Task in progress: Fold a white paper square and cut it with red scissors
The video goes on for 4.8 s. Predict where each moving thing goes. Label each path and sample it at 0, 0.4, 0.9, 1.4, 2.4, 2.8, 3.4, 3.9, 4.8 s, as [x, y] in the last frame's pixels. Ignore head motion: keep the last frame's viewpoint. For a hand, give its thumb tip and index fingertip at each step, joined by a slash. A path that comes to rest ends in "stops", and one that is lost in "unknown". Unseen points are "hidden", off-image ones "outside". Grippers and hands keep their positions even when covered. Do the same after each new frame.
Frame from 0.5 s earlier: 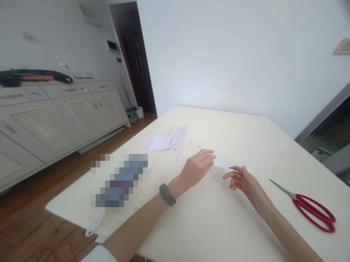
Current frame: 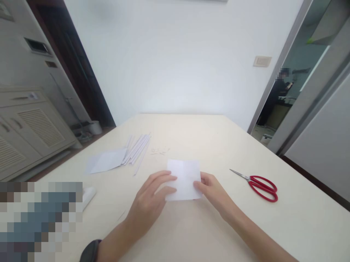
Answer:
white paper square: [184, 180] [183, 179] [180, 176] [175, 182] [175, 183] [179, 183] [170, 186] [167, 186] [167, 180]
left hand: [167, 192]/[178, 194] [166, 180]/[168, 165] [174, 187]/[179, 187] [174, 187]/[178, 186] [176, 191]/[180, 192] [176, 189]/[183, 198] [177, 191]/[183, 187] [179, 200]/[185, 183] [170, 186]/[171, 185]
right hand: [193, 184]/[186, 183] [196, 180]/[187, 179] [193, 177]/[185, 180] [190, 183]/[182, 190] [193, 179]/[185, 175] [200, 178]/[192, 173] [192, 197]/[179, 179] [184, 203]/[175, 184] [229, 175]/[235, 179]

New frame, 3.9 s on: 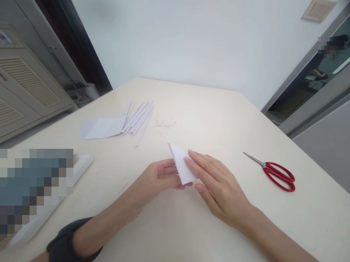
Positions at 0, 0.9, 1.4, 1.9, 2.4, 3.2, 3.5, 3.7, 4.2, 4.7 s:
white paper square: [183, 166] [178, 157] [173, 152] [185, 166] [193, 180] [202, 172] stops
red-handled scissors: [271, 171] [276, 170] [260, 163] [231, 155] stops
left hand: [190, 179]/[196, 161] [179, 162]/[179, 160] [175, 157]/[176, 154] [185, 169]/[187, 164] [195, 188]/[199, 179] [190, 188]/[189, 187] [190, 187]/[187, 188] [190, 187]/[185, 189] [189, 188]/[185, 189] [189, 184]/[183, 191]
right hand: [197, 183]/[187, 161] [243, 156]/[247, 161] [237, 159]/[234, 159] [208, 159]/[199, 154] [191, 189]/[198, 188] [198, 179]/[197, 179] stops

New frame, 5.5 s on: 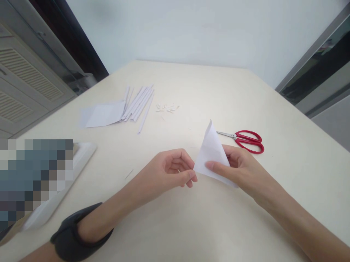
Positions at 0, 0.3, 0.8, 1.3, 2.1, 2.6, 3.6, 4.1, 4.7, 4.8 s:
white paper square: [213, 155] [213, 155] [210, 153] [215, 149] [212, 153] [211, 154] [205, 155] [208, 158] [204, 152] [202, 148]
left hand: [198, 172]/[191, 173] [195, 169]/[190, 175] [200, 171]/[194, 176] [197, 161]/[190, 173] [198, 172]/[192, 176] [196, 174]/[193, 177] [187, 163]/[183, 169] [191, 164]/[184, 170] [188, 160]/[181, 167] [187, 157]/[180, 165]
right hand: [208, 164]/[209, 168] [206, 163]/[207, 166] [205, 162]/[204, 164] [210, 157]/[210, 159] [206, 161]/[208, 165] [205, 163]/[205, 165] [211, 160]/[212, 162] [213, 159]/[220, 164] [213, 158]/[216, 163] [213, 158]/[216, 162]

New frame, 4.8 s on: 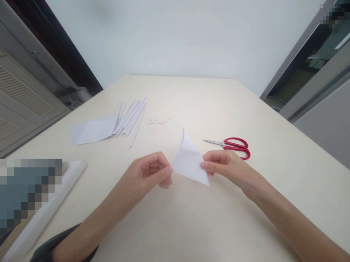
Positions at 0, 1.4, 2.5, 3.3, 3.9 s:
white paper square: [189, 160] [199, 178] stops
left hand: [175, 169]/[168, 178] [159, 180]/[175, 179] [175, 174]/[178, 175] [175, 184]/[179, 188] [176, 181]/[177, 187]
right hand: [200, 168]/[203, 173] [206, 149]/[201, 163] [194, 174]/[185, 174] [191, 173]/[186, 178] [189, 177]/[189, 180]

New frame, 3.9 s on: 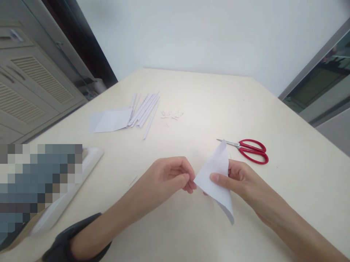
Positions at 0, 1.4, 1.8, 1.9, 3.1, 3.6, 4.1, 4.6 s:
white paper square: [217, 180] [216, 180] [216, 181] [216, 181] [210, 165] [204, 160] [207, 160] [201, 154]
left hand: [192, 178]/[194, 185] [195, 182]/[195, 197] [196, 183]/[195, 200] [196, 183]/[195, 200] [193, 170]/[190, 186] [190, 164]/[185, 180] [189, 166]/[187, 181] [184, 158]/[182, 174]
right hand: [206, 176]/[205, 179] [208, 180]/[202, 173] [209, 174]/[204, 169] [209, 173]/[205, 170] [216, 161]/[226, 168] [216, 164]/[217, 171] [216, 164]/[223, 173] [217, 165]/[218, 173]

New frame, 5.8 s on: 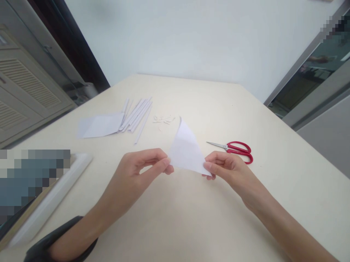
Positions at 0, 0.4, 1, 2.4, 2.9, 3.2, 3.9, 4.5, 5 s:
white paper square: [185, 151] [186, 150] [183, 146] [205, 186] [207, 187] [202, 185] [204, 189] stops
left hand: [171, 159]/[171, 173] [170, 159]/[170, 173] [165, 157]/[166, 168] [184, 184]/[181, 203] [184, 183]/[182, 201] [183, 183]/[179, 200] [183, 186]/[180, 203] stops
right hand: [203, 164]/[204, 171] [203, 163]/[206, 170] [204, 164]/[210, 175] [201, 171]/[203, 170] [203, 168]/[207, 170] [206, 164]/[214, 166] [204, 161]/[217, 167] [209, 157]/[219, 169] [213, 152]/[220, 170]

